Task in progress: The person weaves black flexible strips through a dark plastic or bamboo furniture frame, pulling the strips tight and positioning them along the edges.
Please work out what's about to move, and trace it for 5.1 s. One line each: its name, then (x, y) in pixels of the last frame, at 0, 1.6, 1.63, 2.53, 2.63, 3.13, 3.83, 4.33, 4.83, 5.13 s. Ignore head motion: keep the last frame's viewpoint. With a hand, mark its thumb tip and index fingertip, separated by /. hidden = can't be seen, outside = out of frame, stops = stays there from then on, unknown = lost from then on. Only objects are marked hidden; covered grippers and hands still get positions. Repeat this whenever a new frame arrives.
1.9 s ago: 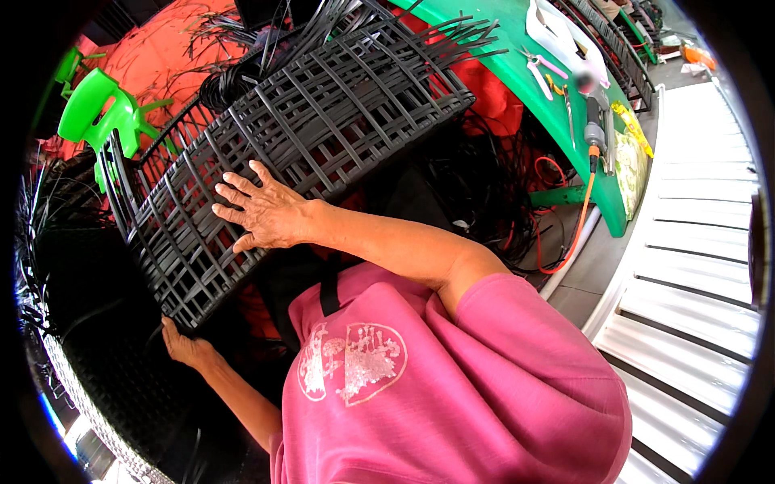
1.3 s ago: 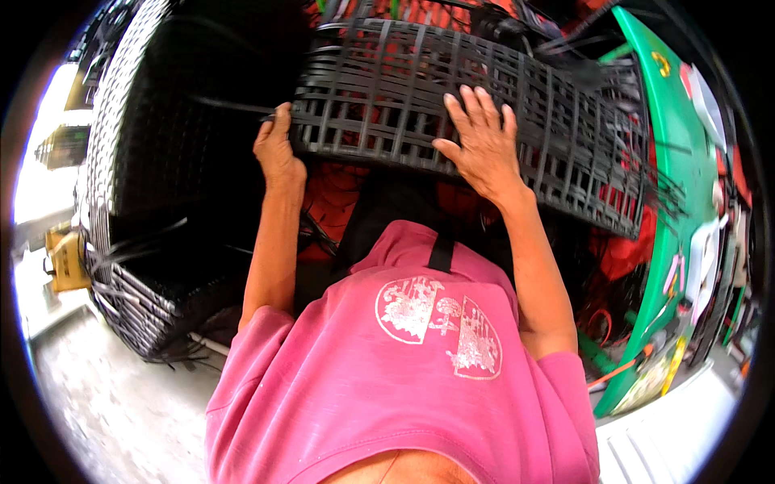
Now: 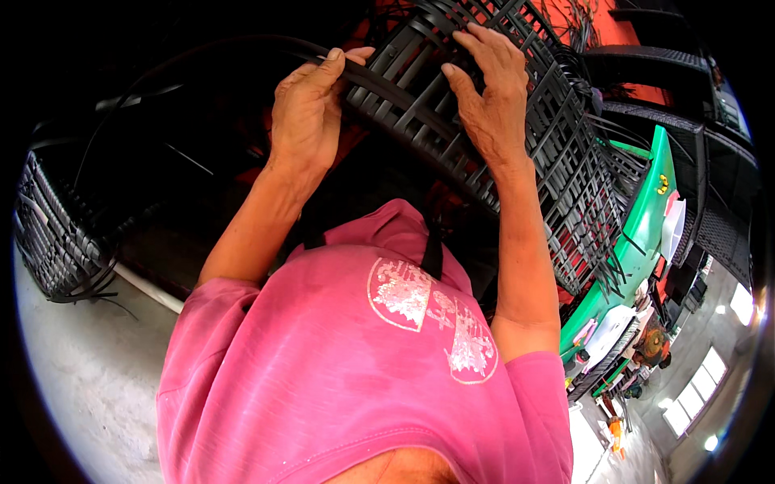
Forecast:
black woven furniture frame: (515, 145) (495, 132) (496, 131) (517, 132) stops
pair of black weaving strips: (291, 48) (372, 23) (373, 21) (460, 16) (479, 48) (531, 102) (484, 156) (486, 148) (463, 157) (445, 128)
left hand: (335, 48)/(363, 54) (364, 16)/(361, 20) (365, 17)/(361, 20) (496, 78)/(500, 76) (508, 123)/(494, 124) (494, 148)/(486, 150) (486, 176)/(507, 184) (492, 164)/(518, 151) (485, 186)/(497, 209) (481, 188)/(484, 205)
right hand: (449, 65)/(458, 37) (400, 96)/(415, 47) (400, 98)/(416, 48) outside (482, 23)/(457, 5) (522, 148)/(482, 101) (472, 199)/(464, 210) (531, 162)/(529, 146) (463, 151)/(455, 132) (448, 144)/(442, 125)

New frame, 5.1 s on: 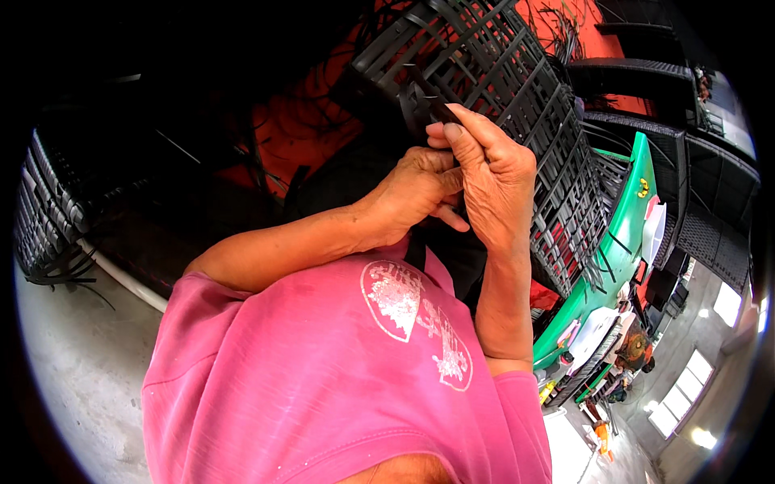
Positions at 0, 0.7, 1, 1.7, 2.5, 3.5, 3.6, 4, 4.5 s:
black woven furniture frame: (515, 115) (515, 115) (515, 115) (525, 115) (529, 119) stops
pair of black weaving strips: (442, 115) (511, 206) (499, 198) (434, 208) (413, 194) (412, 178) (418, 167) (420, 162) (425, 150)
left hand: (475, 173)/(478, 191) (369, 125)/(381, 91) (412, 110)/(428, 80) (364, 54)/(375, 38) (372, 41)/(374, 37) (385, 39)/(384, 24) (384, 36)/(380, 21) (391, 35)/(402, 19) (389, 39)/(401, 25)
right hand: (446, 128)/(440, 111) (612, 129)/(585, 122) (558, 94)/(534, 97) (446, 65)/(436, 85) (420, 68)/(411, 87) (412, 61)/(410, 76) (414, 59)/(411, 73) (419, 69)/(409, 71) (424, 74)/(411, 68)

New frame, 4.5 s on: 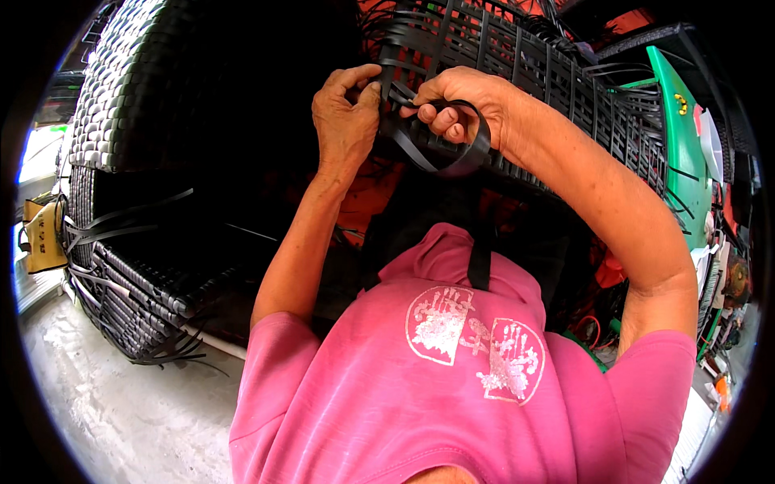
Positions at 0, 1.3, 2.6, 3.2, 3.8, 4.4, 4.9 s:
black woven furniture frame: (533, 97) (523, 114) (508, 111) (489, 100) (510, 100) (514, 109) (516, 112)
pair of black weaving strips: (454, 169) (449, 123) (445, 139) (333, 69) (187, 23) (314, 74) (324, 89)
left hand: (378, 87)/(380, 71) (387, 89)/(383, 74) (374, 83)/(372, 75) (304, 50)/(301, 54) (282, 51)/(281, 46) (342, 74)/(355, 95) (345, 85)/(354, 95)
right hand: (419, 106)/(407, 104) (417, 94)/(407, 104) (413, 88)/(424, 96) (427, 34)/(408, 21) (210, 37)/(254, 28) (438, 104)/(440, 96) (432, 100)/(434, 99)

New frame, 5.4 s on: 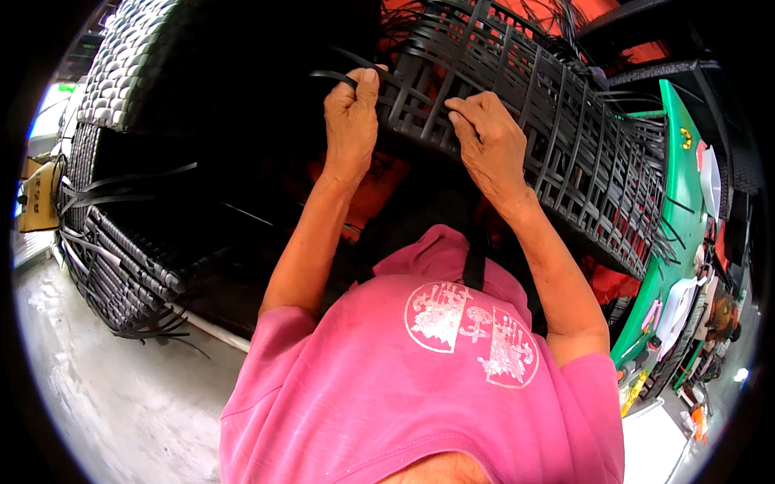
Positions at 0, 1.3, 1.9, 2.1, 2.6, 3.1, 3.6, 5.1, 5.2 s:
black woven furniture frame: (527, 121) (573, 162) (567, 150) (545, 137) (542, 131) (602, 179) (624, 191) hidden (629, 212)
pair of black weaving strips: (343, 70) (295, 61) (343, 71) (307, 86) (307, 83) (292, 75) (266, 72) (261, 63) (255, 63)
left hand: (373, 71)/(390, 76) (296, 75)/(315, 80) (367, 76)/(371, 74) (285, 62)/(298, 68) (271, 57)/(291, 59) (254, 66)/(268, 61) (223, 65)/(254, 64) (238, 54)/(257, 49) (234, 55)/(255, 51)
right hand: (455, 115)/(455, 102) (554, 201)/(583, 184) (557, 199)/(578, 180) (558, 199)/(579, 180) (557, 195)/(579, 176) (550, 189)/(576, 173) (541, 184)/(570, 169) unknown

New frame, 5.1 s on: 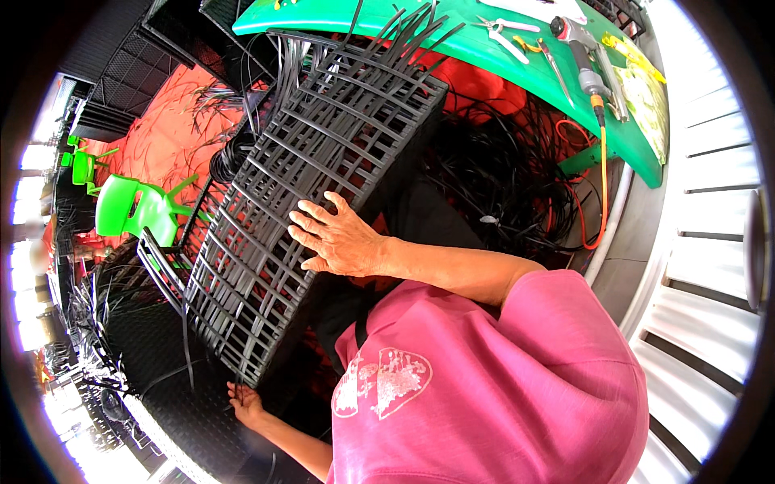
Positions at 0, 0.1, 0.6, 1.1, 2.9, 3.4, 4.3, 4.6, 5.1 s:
black woven furniture frame: hidden (303, 192) (302, 193) (306, 188) (301, 195) (279, 247) (310, 200) (308, 193) (271, 241)
pair of black weaving strips: (236, 387) (236, 389) hidden hidden (457, 33) (461, 29) (446, 37) (435, 25) hidden
left hand: (227, 400)/(226, 389) (228, 400)/(227, 388) (230, 386)/(238, 374) (227, 392)/(230, 382) (241, 399)/(247, 390) (247, 381)/(256, 374) (241, 388)/(242, 380) (242, 382)/(244, 371) (233, 374)/(240, 355)

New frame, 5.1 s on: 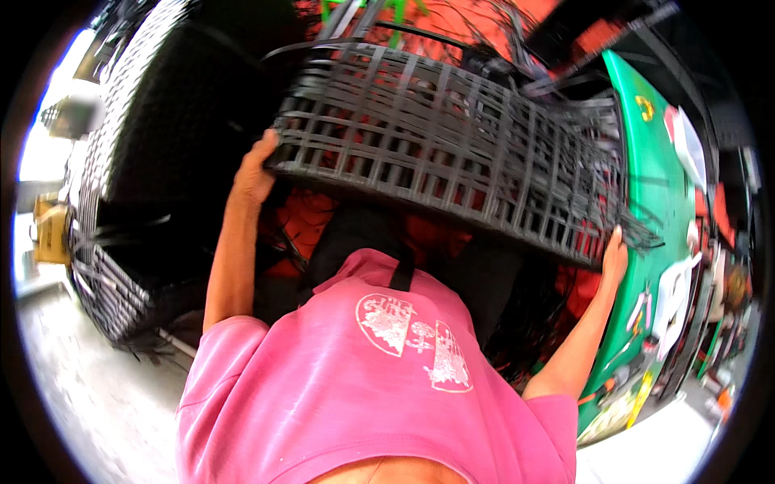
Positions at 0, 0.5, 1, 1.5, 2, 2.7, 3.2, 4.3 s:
black woven furniture frame: (448, 139) (444, 132) (327, 152) (320, 149) (342, 147) (355, 145) (360, 159) (382, 166)
long black weaving strip: hidden hidden (288, 34) (316, 29) outside (631, 45) (177, 129) (183, 253)
bunch of black strip ends: hidden (292, 86) (292, 86) (292, 86) (292, 86) (292, 86) (292, 86) (295, 131)
left hand: (268, 130)/(291, 128) (284, 149)/(320, 117) (310, 178)/(325, 129) (309, 179)/(323, 146) (325, 178)/(319, 131) (332, 177)/(318, 128) (327, 165)/(331, 142) (276, 119)/(286, 114)
right hand: (621, 229)/(618, 241) (625, 175)/(636, 186) (253, 36)/(278, 24) (296, 30)/(316, 16) unknown

